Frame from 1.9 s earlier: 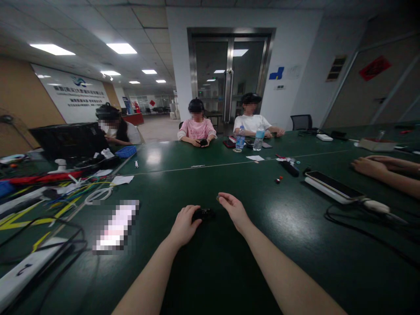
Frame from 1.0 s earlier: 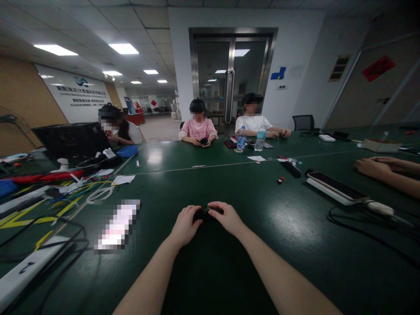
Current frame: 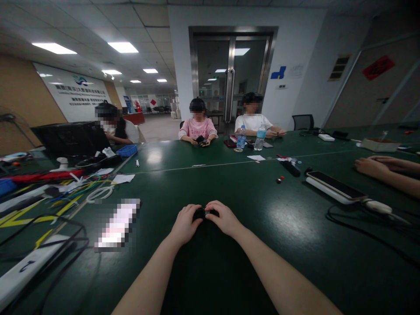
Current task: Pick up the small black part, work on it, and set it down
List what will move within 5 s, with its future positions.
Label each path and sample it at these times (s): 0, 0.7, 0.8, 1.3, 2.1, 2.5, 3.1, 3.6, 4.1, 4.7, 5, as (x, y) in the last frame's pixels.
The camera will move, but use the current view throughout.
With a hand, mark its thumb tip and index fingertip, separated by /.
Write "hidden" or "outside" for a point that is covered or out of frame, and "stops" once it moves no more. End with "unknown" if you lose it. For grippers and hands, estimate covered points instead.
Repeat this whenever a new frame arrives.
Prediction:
right hand: (208, 216)/(205, 212) (208, 220)/(205, 214) (210, 214)/(206, 211) (224, 197)/(220, 195) (224, 199)/(220, 195) (224, 198)/(220, 195) (223, 198)/(220, 196) (222, 200)/(219, 197) (209, 214)/(206, 208) (208, 219)/(206, 213) (208, 218)/(206, 213)

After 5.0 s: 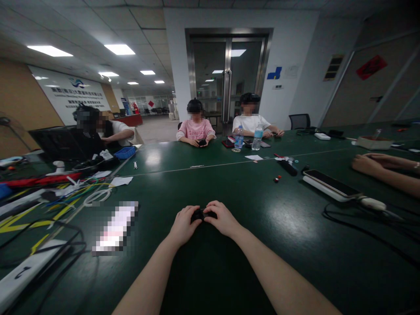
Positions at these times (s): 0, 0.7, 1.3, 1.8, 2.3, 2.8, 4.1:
tiny black and silver part: hidden (205, 211) (211, 204) (216, 198) (219, 198) (219, 198) hidden
right hand: (206, 219)/(204, 214) (209, 213)/(207, 208) (213, 205)/(212, 201) (219, 200)/(217, 196) (221, 197)/(218, 195) (221, 197)/(218, 195) (206, 218)/(204, 212)

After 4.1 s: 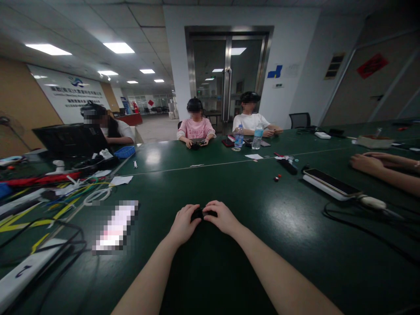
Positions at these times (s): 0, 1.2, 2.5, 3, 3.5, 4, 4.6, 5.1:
right hand: (206, 217)/(203, 212) (218, 202)/(214, 198) (218, 203)/(213, 200) (217, 203)/(213, 200) (214, 207)/(210, 204) (207, 219)/(204, 212) (207, 219)/(204, 214) (207, 216)/(205, 211)

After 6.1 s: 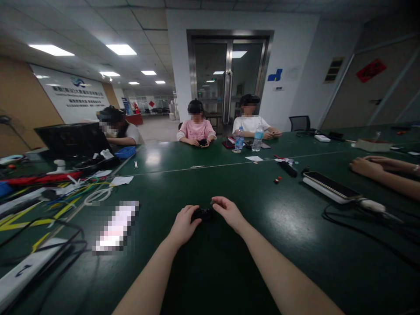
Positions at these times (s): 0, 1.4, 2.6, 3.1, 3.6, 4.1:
right hand: (214, 206)/(212, 199) (220, 201)/(217, 195) (218, 204)/(216, 197) (214, 207)/(212, 199) (207, 219)/(204, 213) (208, 218)/(203, 213)

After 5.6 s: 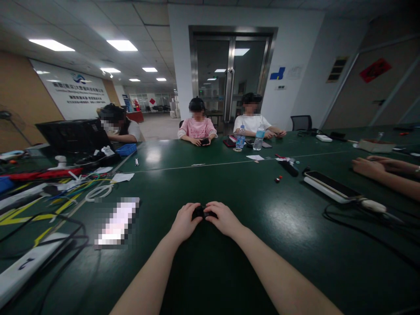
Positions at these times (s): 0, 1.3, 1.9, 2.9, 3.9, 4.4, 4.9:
right hand: (208, 218)/(204, 213) (220, 200)/(216, 197) stops

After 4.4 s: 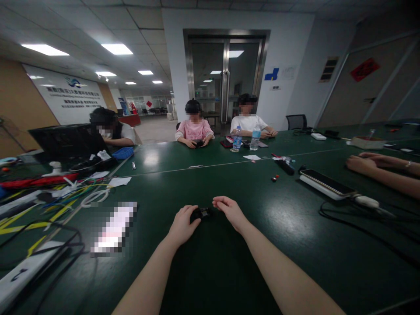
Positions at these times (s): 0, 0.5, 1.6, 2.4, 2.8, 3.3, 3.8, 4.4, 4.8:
right hand: (217, 203)/(214, 200) (218, 203)/(214, 200) (218, 203)/(213, 199) (218, 203)/(213, 200) (217, 203)/(213, 200) (218, 203)/(213, 200) (218, 203)/(213, 200) (206, 220)/(204, 213) (207, 219)/(204, 213)

